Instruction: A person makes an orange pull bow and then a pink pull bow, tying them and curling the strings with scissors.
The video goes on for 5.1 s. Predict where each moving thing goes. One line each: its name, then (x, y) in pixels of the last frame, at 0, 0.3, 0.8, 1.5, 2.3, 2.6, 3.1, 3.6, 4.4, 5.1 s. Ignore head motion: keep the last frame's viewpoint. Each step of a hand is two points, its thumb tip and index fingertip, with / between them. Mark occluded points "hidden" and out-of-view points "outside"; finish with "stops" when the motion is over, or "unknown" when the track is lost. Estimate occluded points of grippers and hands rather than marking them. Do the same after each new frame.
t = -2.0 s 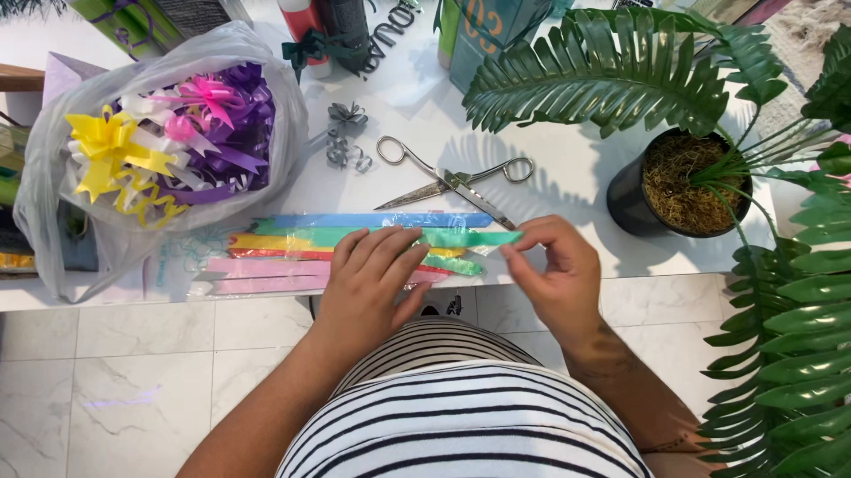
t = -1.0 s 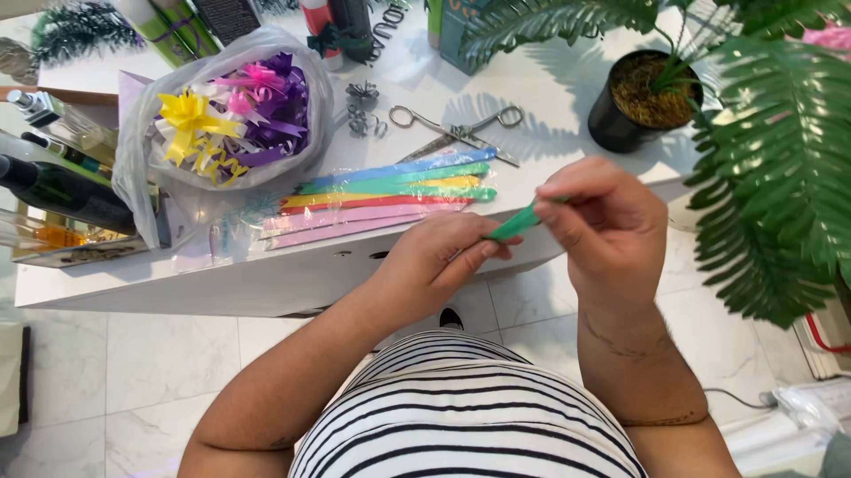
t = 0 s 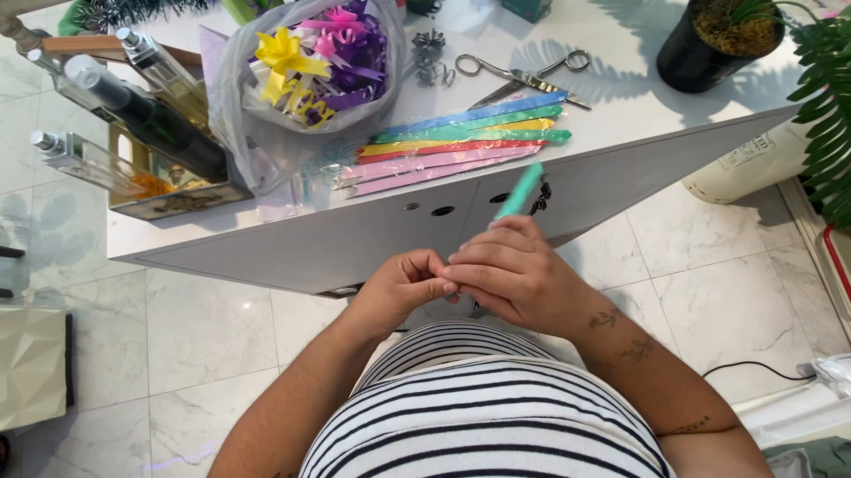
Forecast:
green pull bow ribbon: (516, 199) (438, 283) (434, 256) (452, 207) (446, 227) (447, 223) (439, 212) (447, 245) (440, 265) (438, 260)
left hand: (459, 285)/(454, 280) (436, 279)/(441, 280) (429, 270)/(430, 269) (445, 212)/(442, 199) (446, 225)/(452, 220) (445, 221)/(449, 213) (442, 229)/(447, 222) (453, 245)/(449, 241) (440, 258)/(435, 262) (439, 238)/(438, 244)
right hand: (460, 285)/(449, 277) (445, 271)/(437, 269) (439, 254)/(436, 256) (445, 215)/(452, 218) (455, 211)/(443, 217) (457, 211)/(448, 208) (437, 221)/(432, 222) (438, 167)/(432, 169) (445, 86)/(453, 94) (422, 221)/(452, 234)

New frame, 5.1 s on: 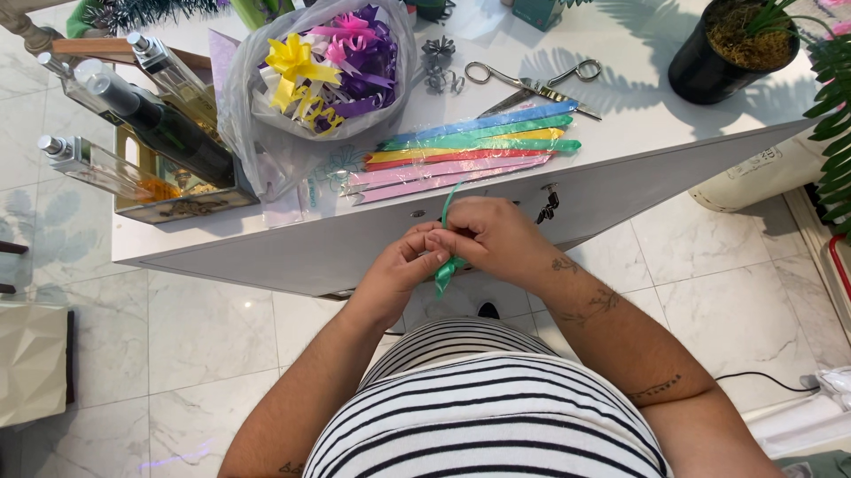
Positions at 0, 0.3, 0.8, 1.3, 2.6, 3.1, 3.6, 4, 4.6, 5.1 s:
green pull bow ribbon: (447, 271) (451, 275) (462, 263) (444, 222) (458, 251) (439, 218) (439, 222) (432, 222) (447, 246) (442, 244)
left hand: (447, 248)/(446, 254) (451, 264)/(446, 271) (459, 246)/(450, 241) (427, 238)/(434, 236) (451, 244)/(452, 244) (427, 227)/(437, 218) (424, 233)/(424, 221) (424, 234)/(415, 221) (442, 256)/(432, 232) (426, 235)/(430, 228)
right hand: (432, 232)/(461, 245) (442, 202)/(474, 217) (435, 219)/(470, 236) (479, 184)/(492, 208) (424, 213)/(443, 216) (445, 237)/(446, 231) (455, 242)/(453, 240) (541, 202)/(535, 194) (441, 259)/(424, 237) (433, 261)/(434, 231)

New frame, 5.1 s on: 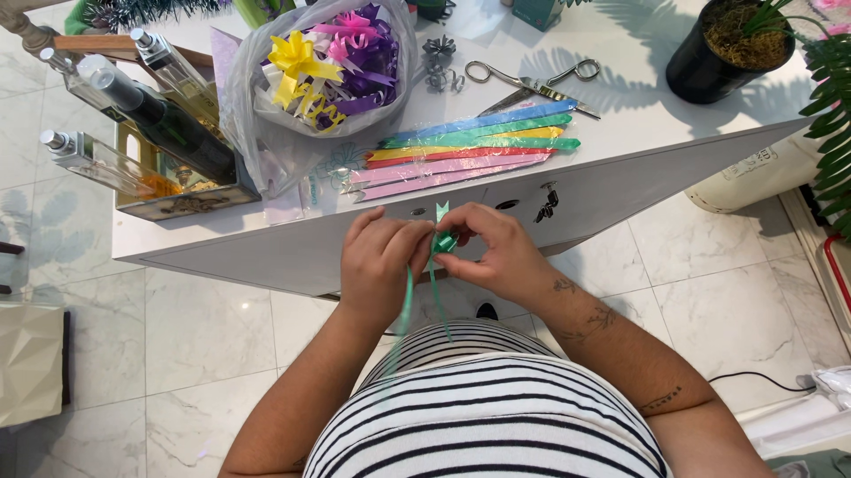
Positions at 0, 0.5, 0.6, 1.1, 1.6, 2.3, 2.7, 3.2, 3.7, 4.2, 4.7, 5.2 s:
green pull bow ribbon: (443, 242) (426, 261) (425, 262) (421, 274) (425, 258) (430, 264) (442, 255) (444, 264) (474, 229) (440, 240) (442, 255) (432, 243)
left hand: (427, 232)/(431, 225) (419, 240)/(424, 239) (419, 243)/(419, 242) (414, 261)/(411, 262) (413, 258)/(410, 258) (420, 252)/(422, 251) (424, 247)/(421, 248) (421, 262)/(418, 258) (426, 259)/(473, 266) (441, 251)/(453, 215) (435, 259)/(455, 232) (434, 239)/(434, 226)
right hand: (434, 258)/(435, 228) (428, 247)/(429, 240) (426, 250)/(423, 237) (421, 264)/(420, 256) (437, 258)/(438, 247) (537, 247)/(543, 267) (568, 240)/(568, 269) (583, 222)/(589, 255) (560, 149)/(557, 186) (506, 291)/(522, 293) (442, 245)/(434, 235) (447, 249)/(443, 245)

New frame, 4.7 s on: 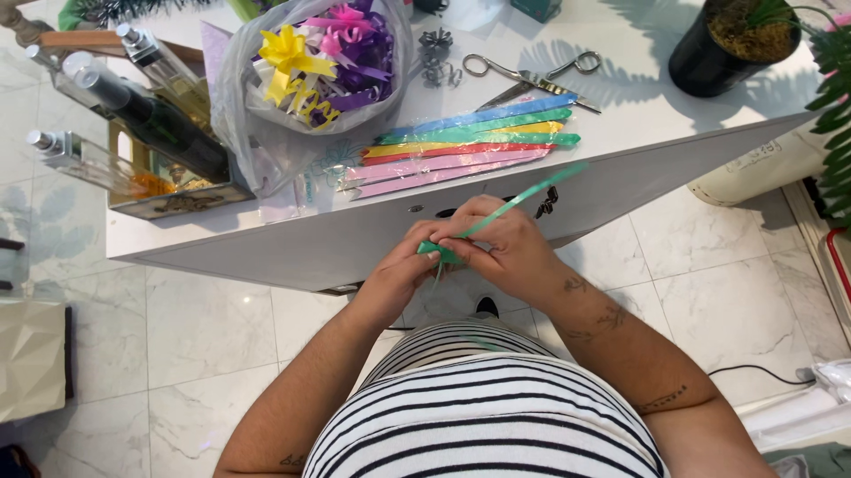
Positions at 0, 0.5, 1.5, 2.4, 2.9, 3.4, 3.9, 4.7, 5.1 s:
green pull bow ribbon: (441, 251) (431, 239) (439, 238) (448, 223) (463, 234) (455, 187) (465, 160) (460, 148) (428, 143)
left hand: (434, 254)/(455, 227) (433, 234)/(433, 221) (442, 249)/(433, 224) (448, 243)/(439, 233) (452, 242)/(449, 237) (440, 194)/(434, 196) (455, 168)/(449, 172) (463, 161)/(456, 151) (436, 147)/(427, 145)
right hand: (442, 240)/(433, 231) (446, 244)/(442, 241) (459, 257)/(452, 256) (465, 233)/(455, 234) (459, 213)/(450, 214) (467, 173)/(457, 174) (497, 125)/(485, 129) (493, 146)/(481, 141) (504, 178)/(490, 182)

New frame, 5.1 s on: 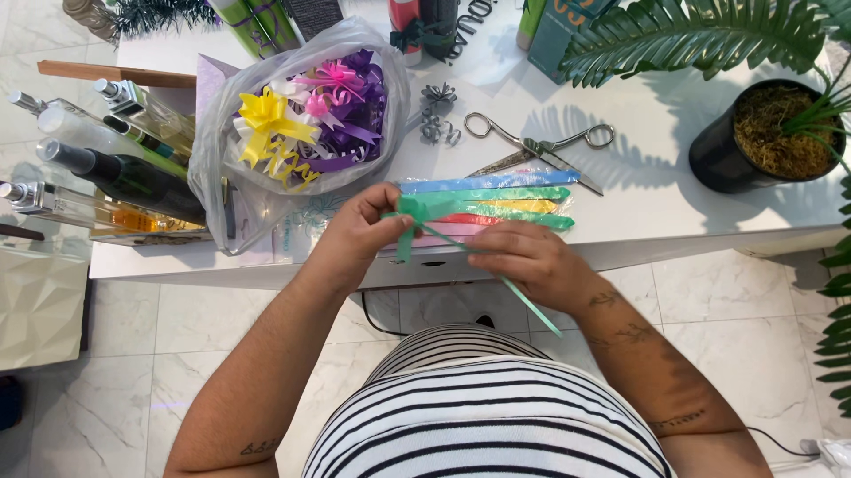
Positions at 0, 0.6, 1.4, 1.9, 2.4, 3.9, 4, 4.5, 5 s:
green pull bow ribbon: (410, 214) (372, 215) (372, 248) (376, 261) (345, 241) (356, 261) (358, 263) (357, 267) (367, 279)
silver metal scissors: (535, 149) (535, 149) (535, 149) (535, 149) (535, 149) (448, 275) (438, 281) (427, 291) (450, 296)
left hand: (417, 219)/(409, 214) (368, 227)/(351, 230) (370, 256)/(356, 256) (371, 265)/(363, 258) (343, 253)/(334, 239) (347, 273)/(359, 255) (352, 273)/(362, 255) (355, 277)/(363, 256) (362, 289)/(372, 270)
right hand: (482, 262)/(469, 261) (529, 306)/(494, 296) (391, 291)/(383, 292) (397, 284)/(385, 286) (534, 196)/(530, 189) (408, 314)/(440, 268) (386, 318)/(424, 276) (374, 308)/(410, 278) (426, 317)/(429, 285)

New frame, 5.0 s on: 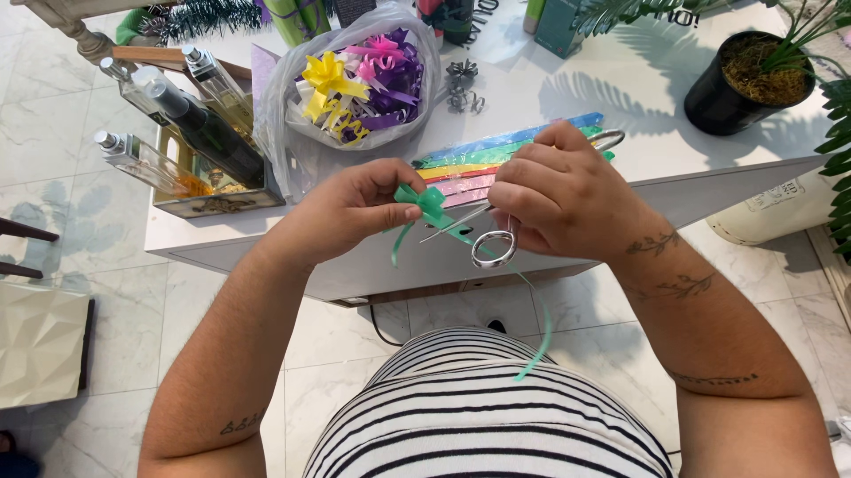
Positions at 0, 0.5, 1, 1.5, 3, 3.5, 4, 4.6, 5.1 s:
green pull bow ribbon: (425, 204) (435, 204) (441, 209) (445, 208) (416, 166) (420, 173) (420, 163) (401, 145) (390, 131)
silver metal scissors: (505, 206) (491, 203) (483, 203) (483, 196) (520, 175) (502, 163) (489, 174) (493, 232) (531, 277)
left hand: (423, 212)/(429, 198) (438, 215)/(441, 200) (440, 219)/(445, 205) (448, 221)/(447, 204) (417, 178)/(406, 169) (421, 187)/(407, 188) (421, 180)/(410, 172) (395, 153)/(393, 144) (386, 141)/(374, 137)
right hand: (483, 230)/(485, 198) (466, 232)/(471, 196) (458, 241)/(465, 198) (449, 229)/(472, 194) (481, 195)/(520, 174) (447, 206)/(514, 164) (429, 215)/(488, 169) (459, 268)/(486, 229) (502, 314)/(522, 283)

